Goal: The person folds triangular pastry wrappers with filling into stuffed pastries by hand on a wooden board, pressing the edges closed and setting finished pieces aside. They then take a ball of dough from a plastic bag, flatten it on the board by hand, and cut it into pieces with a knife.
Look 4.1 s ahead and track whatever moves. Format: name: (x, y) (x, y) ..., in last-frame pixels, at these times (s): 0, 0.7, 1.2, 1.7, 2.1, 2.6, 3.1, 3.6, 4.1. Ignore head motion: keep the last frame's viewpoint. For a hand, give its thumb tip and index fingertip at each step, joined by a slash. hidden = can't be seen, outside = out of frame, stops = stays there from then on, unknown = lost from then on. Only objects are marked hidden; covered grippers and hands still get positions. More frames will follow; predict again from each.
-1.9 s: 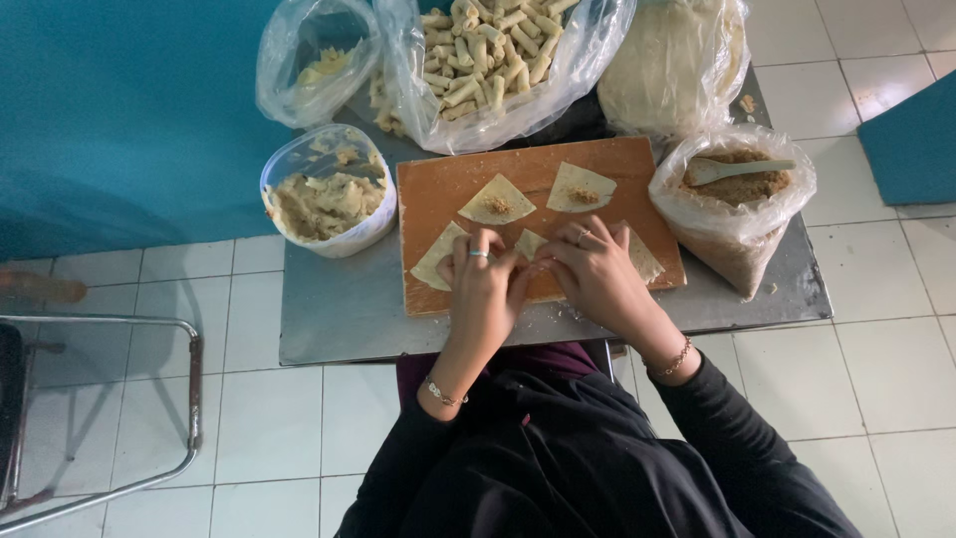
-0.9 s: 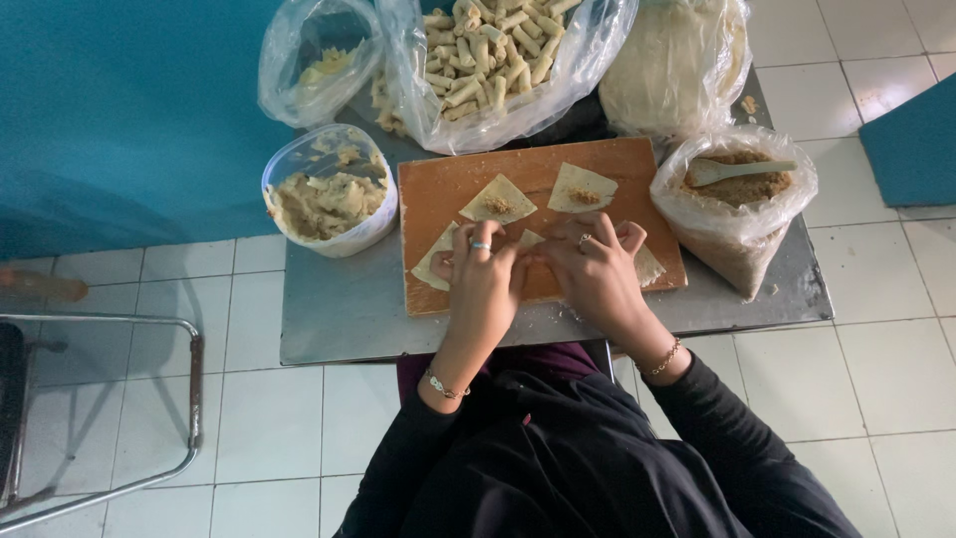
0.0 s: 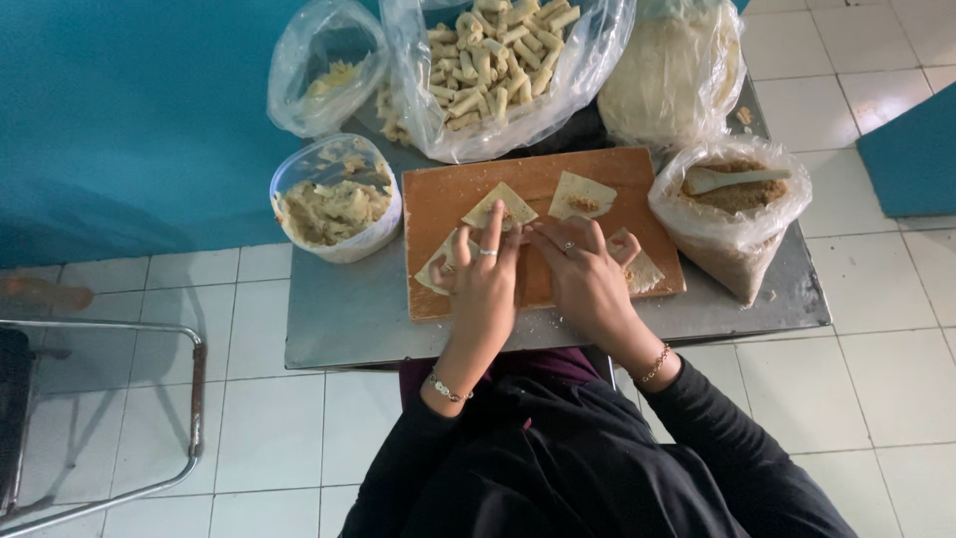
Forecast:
filled triangular pastry wrapper: (439, 266) (439, 266) (439, 266) (451, 269) (453, 266) (454, 266) (452, 270) (449, 259) (452, 250)
left hand: (504, 266)/(512, 229) (433, 263)/(433, 246) (449, 272)/(441, 272) (443, 279)/(443, 250) (460, 260)/(458, 228) (462, 265)/(464, 232) (472, 298)/(466, 266) (460, 268)/(460, 262) (459, 262)/(459, 255)
right hand: (556, 267)/(530, 230) (546, 235)/(536, 222) (508, 225)/(507, 191) (501, 269)/(508, 249) (491, 264)/(495, 237) (482, 268)/(475, 226) (481, 292)/(474, 243) (476, 279)/(475, 252) (482, 269)/(473, 256)

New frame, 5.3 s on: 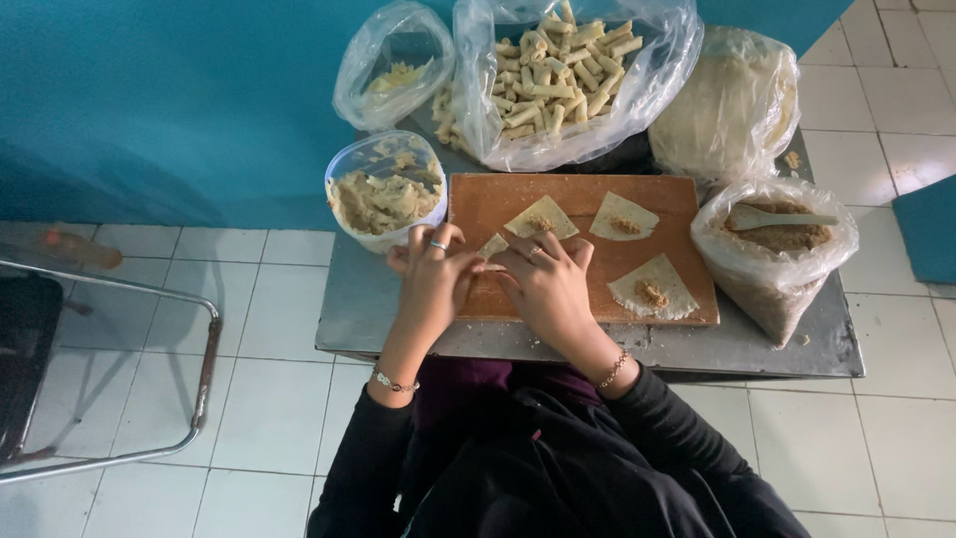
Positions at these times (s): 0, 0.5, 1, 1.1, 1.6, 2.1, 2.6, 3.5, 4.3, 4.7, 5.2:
filled triangular pastry wrapper: (491, 257) (494, 250) (493, 248) (496, 243) (494, 237) (482, 231) hidden hidden hidden hidden hidden
left hand: (479, 269)/(481, 264) (485, 262)/(485, 258) (481, 269)/(487, 248) (481, 268)/(488, 244) (473, 261)/(487, 232) (459, 265)/(472, 226) (519, 271)/(521, 260) (612, 295)/(611, 287) (650, 302)/(660, 276) (644, 310)/(636, 296) (631, 325)/(632, 296)
right hand: (500, 278)/(497, 261) (501, 272)/(495, 254) (513, 269)/(497, 246) (513, 271)/(496, 248) (514, 261)/(501, 241) (501, 235)/(492, 222) (626, 93)/(618, 43) (670, 306)/(688, 301) (661, 303)/(682, 272) (655, 312)/(679, 272) (659, 321)/(661, 295)

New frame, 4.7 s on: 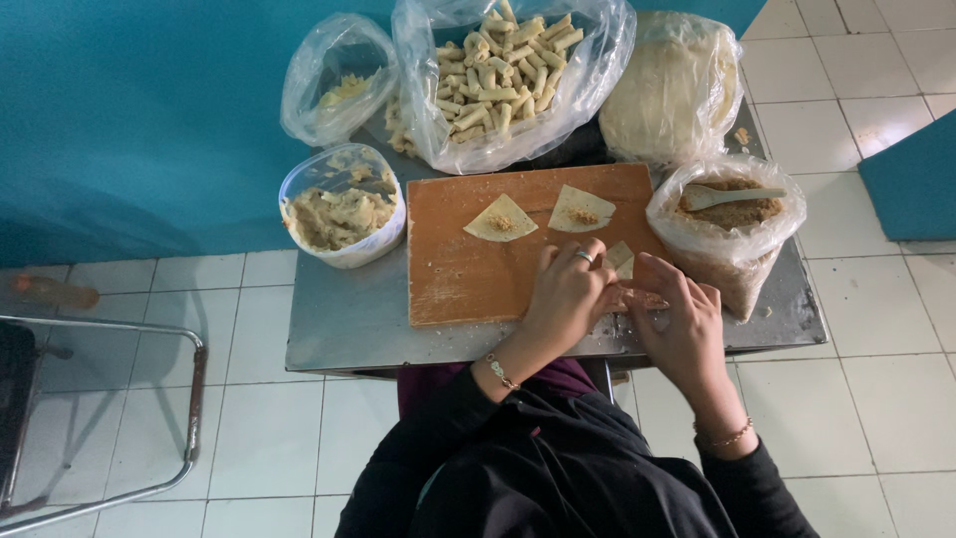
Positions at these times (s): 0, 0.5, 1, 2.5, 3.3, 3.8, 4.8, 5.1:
filled triangular pastry wrapper: (620, 269) (617, 275) (617, 266) (620, 259) (618, 259) (622, 249) (615, 222) hidden
left hand: (618, 297)/(609, 284) (607, 313)/(606, 284) (610, 287)/(604, 278) (601, 271)/(612, 263) (598, 266)/(606, 262) (598, 264)/(609, 246) (515, 256)/(528, 229) (481, 238)/(480, 223)
right hand: (628, 298)/(647, 256) (634, 307)/(633, 281) (634, 284)/(637, 275) (627, 277)/(630, 262) (636, 273)/(630, 258) (643, 266)/(632, 247) (613, 229)/(618, 214) (542, 83)/(553, 74)

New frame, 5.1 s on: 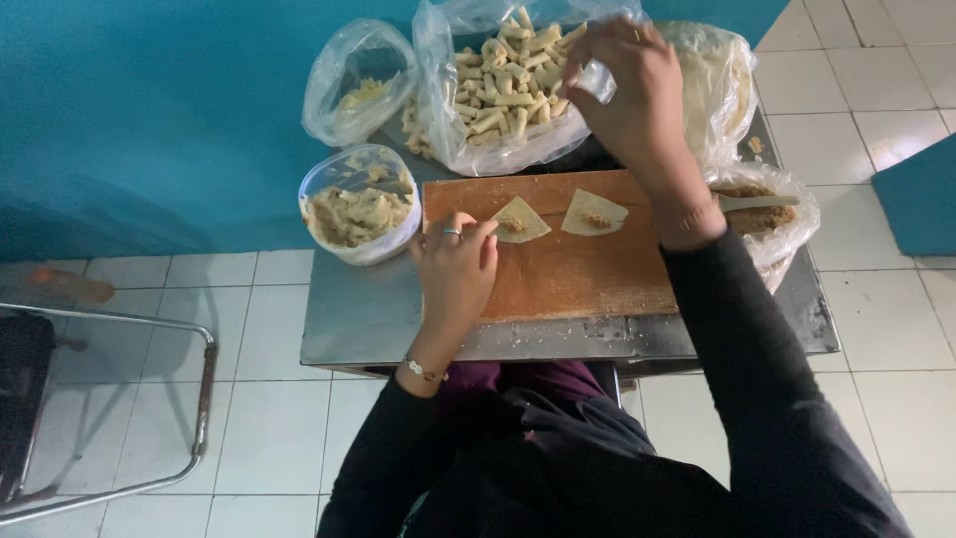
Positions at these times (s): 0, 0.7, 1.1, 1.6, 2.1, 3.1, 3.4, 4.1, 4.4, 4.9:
left hand: (493, 241)/(492, 226) (488, 230)/(479, 231) (502, 221)/(495, 222) (507, 216)/(519, 204) (510, 224)/(513, 213) (509, 219)/(513, 199) (511, 234)/(502, 221) (502, 217)/(508, 205) (508, 214)/(507, 210) (508, 212)/(503, 203)
right hand: (558, 89)/(569, 80) (541, 238)/(550, 227) (537, 232)/(547, 219) (533, 227)/(543, 200) (532, 229)/(528, 191) (528, 218)/(526, 207) (534, 221)/(526, 216) (526, 222)/(523, 215) (527, 222)/(530, 210) (538, 213)/(524, 207)

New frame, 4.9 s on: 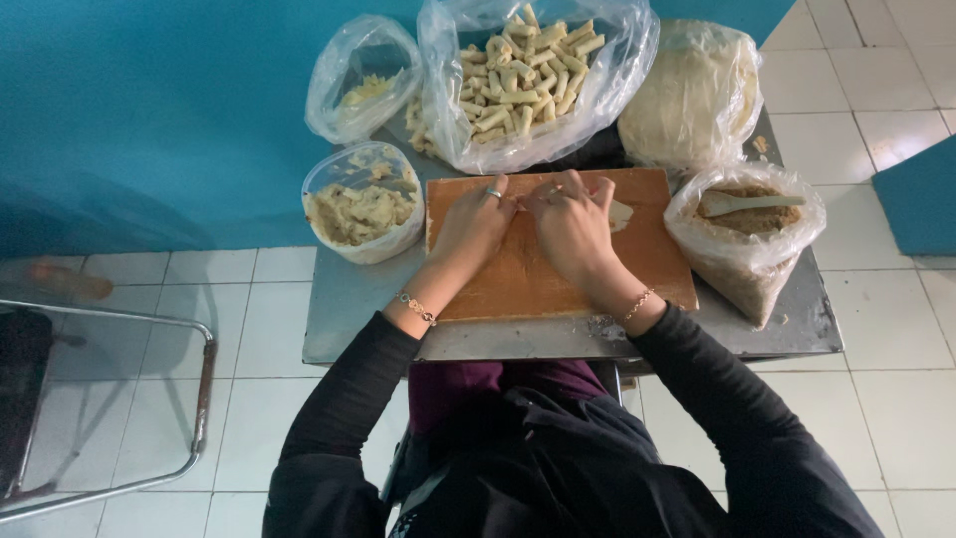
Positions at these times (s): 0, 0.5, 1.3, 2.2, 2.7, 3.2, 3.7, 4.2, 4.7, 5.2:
filled triangular pastry wrapper: (520, 203) (524, 199) (495, 232) hidden hidden hidden hidden hidden hidden hidden
filled triangular pastry wrapper: (620, 215) (620, 215) (620, 215) (598, 215) stops
left hand: (511, 210)/(505, 201) (517, 198)/(511, 185) (497, 277)/(504, 259) (569, 224)/(555, 219) (566, 217)/(579, 195) (592, 202)/(595, 190) (596, 208)/(609, 194) (592, 213)/(595, 208) (600, 229)/(596, 216) (595, 216)/(584, 210)
right hand: (540, 212)/(527, 205) (535, 200)/(528, 197) (500, 244)/(509, 223) (628, 214)/(637, 201) (625, 214)/(635, 209) (622, 213)/(634, 213) (623, 210)/(629, 184) (623, 217)/(619, 173) (633, 225)/(622, 185) (621, 226)/(618, 189)

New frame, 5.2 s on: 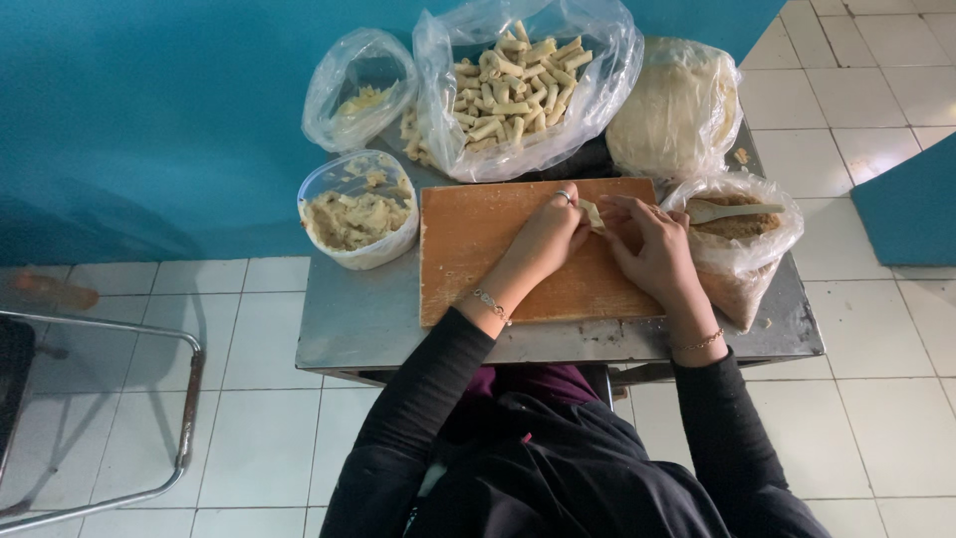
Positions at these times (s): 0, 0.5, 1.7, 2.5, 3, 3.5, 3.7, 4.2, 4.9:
filled triangular pastry wrapper: (590, 215) (588, 214) (587, 215) (584, 208) (585, 211) (585, 209) (586, 206) (585, 204) (566, 186)
left hand: (585, 226)/(574, 220) (586, 224)/(579, 220) (580, 212)/(575, 217) (581, 218)/(578, 217) (588, 219)/(580, 210) (572, 216)/(580, 209) (582, 216)/(579, 209) (569, 213)/(565, 212) (554, 207)/(558, 191)
right hand: (610, 235)/(607, 198) (604, 233)/(605, 199) (598, 218)/(595, 209) (603, 218)/(602, 204) (604, 216)/(596, 206) (599, 218)/(595, 210) (597, 215)/(591, 207) (602, 213)/(589, 207) (580, 196)/(562, 170)

